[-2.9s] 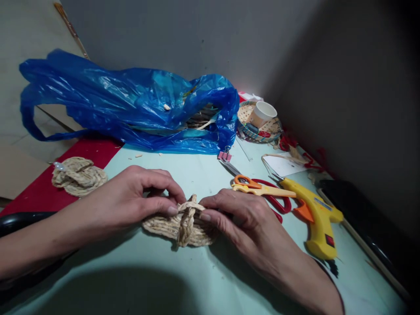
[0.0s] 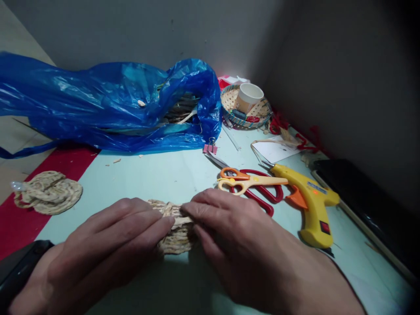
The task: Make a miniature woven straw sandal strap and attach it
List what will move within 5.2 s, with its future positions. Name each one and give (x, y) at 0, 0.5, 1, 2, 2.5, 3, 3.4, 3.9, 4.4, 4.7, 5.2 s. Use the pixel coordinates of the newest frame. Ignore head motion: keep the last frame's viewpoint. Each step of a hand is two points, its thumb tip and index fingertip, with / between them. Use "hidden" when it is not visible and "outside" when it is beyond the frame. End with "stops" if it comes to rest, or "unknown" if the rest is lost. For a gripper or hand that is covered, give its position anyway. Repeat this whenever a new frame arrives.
miniature woven straw sandal: (172, 229) (179, 254) (170, 251) (173, 215) (167, 222) (172, 230) (173, 253) (183, 219) (176, 219) (175, 221) (174, 231)
right hand: (197, 227)/(185, 236) (183, 229)/(181, 246) (173, 252)/(185, 255) (194, 207)/(192, 213) (186, 217)/(192, 235) (200, 194)/(220, 216) (182, 224)/(177, 215) (196, 207)/(190, 207) (189, 226)/(175, 203) (187, 228)/(169, 208) (183, 218)/(171, 215)

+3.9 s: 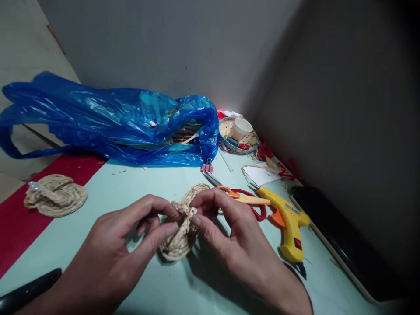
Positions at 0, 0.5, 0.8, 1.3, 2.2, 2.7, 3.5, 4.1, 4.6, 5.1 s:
miniature woven straw sandal: (184, 226) (179, 225) (179, 227) (176, 236) (172, 244) (171, 239) (178, 232) (176, 234) (178, 231) (200, 223)
left hand: (178, 218)/(174, 221) (180, 221)/(161, 214) (180, 226)/(160, 218) (180, 223)/(173, 209) (180, 227)/(172, 205) (178, 226)/(169, 209) (175, 218)/(196, 219) (180, 222)/(184, 226) (178, 217)/(182, 229) (194, 203)/(221, 188)
right hand: (196, 216)/(191, 216) (189, 231)/(179, 211) (187, 233)/(175, 215) (185, 225)/(175, 222) (181, 226)/(171, 225) (184, 232)/(179, 222) (192, 220)/(196, 214) (192, 221)/(194, 226) (194, 226)/(195, 227) (214, 195)/(220, 197)

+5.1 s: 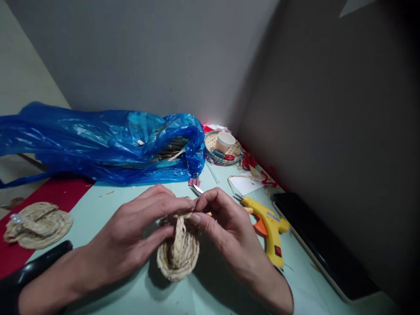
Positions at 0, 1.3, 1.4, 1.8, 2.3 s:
left hand: (176, 222)/(197, 207) (178, 218)/(196, 216) (177, 213)/(193, 214) (173, 214)/(180, 227) (166, 207)/(195, 214)
right hand: (192, 214)/(198, 216) (192, 213)/(195, 212) (199, 209)/(194, 211) (187, 229)/(182, 228) (201, 218)/(197, 223)

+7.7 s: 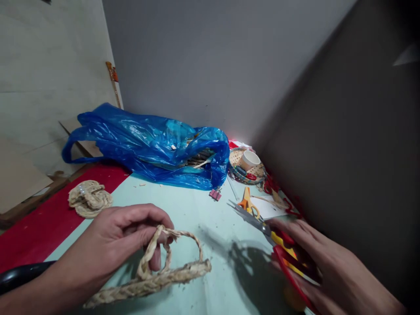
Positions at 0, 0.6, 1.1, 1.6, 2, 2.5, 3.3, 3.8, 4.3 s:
miniature woven straw sandal: (152, 277) (162, 291) (160, 314) outside outside outside outside outside outside
red-handled scissors: (274, 241) (248, 254) (246, 264) (256, 298) outside outside outside outside outside
left hand: (169, 228)/(174, 236) (175, 241)/(178, 257) (179, 263)/(178, 280) (187, 289)/(184, 308) outside outside outside (185, 310)/outside (187, 304)/outside
right hand: (279, 257)/(264, 230) (258, 245)/(233, 237) (251, 252)/(234, 246) (275, 294)/(240, 274) outside/(244, 313) unknown

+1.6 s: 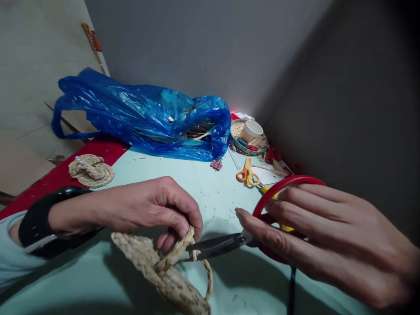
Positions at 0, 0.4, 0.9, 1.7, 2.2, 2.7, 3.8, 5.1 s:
miniature woven straw sandal: (163, 270) (152, 302) outside (154, 299) (158, 286) (161, 273) (158, 291) (161, 295)
red-handled scissors: (256, 235) (270, 277) (277, 294) (272, 287) (251, 262) (243, 252) (268, 257) (249, 257)
left hand: (191, 235)/(189, 249) (192, 261)/(187, 279) (190, 271)/(181, 292) (191, 260)/(187, 276) (191, 249)/(188, 262) (192, 247)/(188, 257) (194, 256)/(189, 271) (196, 258)/(189, 271)
right hand: (274, 231)/(241, 219) (300, 282)/(245, 243) (304, 300)/(258, 256) (290, 276)/(260, 254) (272, 256)/(257, 253) (262, 247)/(246, 242) (270, 237)/(257, 230) (264, 246)/(247, 235)

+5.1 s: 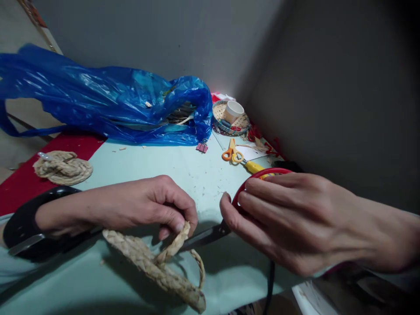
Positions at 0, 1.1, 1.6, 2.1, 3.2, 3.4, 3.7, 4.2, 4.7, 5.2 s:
miniature woven straw sandal: (157, 267) (168, 256) (171, 255) (182, 224) (181, 197) (181, 199) (176, 201) (182, 199) (182, 195) (184, 201)
red-handled scissors: (233, 220) hidden (256, 224) (278, 199) (223, 169) (228, 164) stops
left hand: (188, 232)/(182, 243) (197, 223)/(191, 232) (198, 219)/(196, 227) (194, 194)/(194, 205) (175, 182)/(172, 179) (177, 187)/(167, 179) (176, 189)/(169, 181) (183, 195)/(175, 189) (182, 189)/(177, 181) (183, 185)/(184, 182)

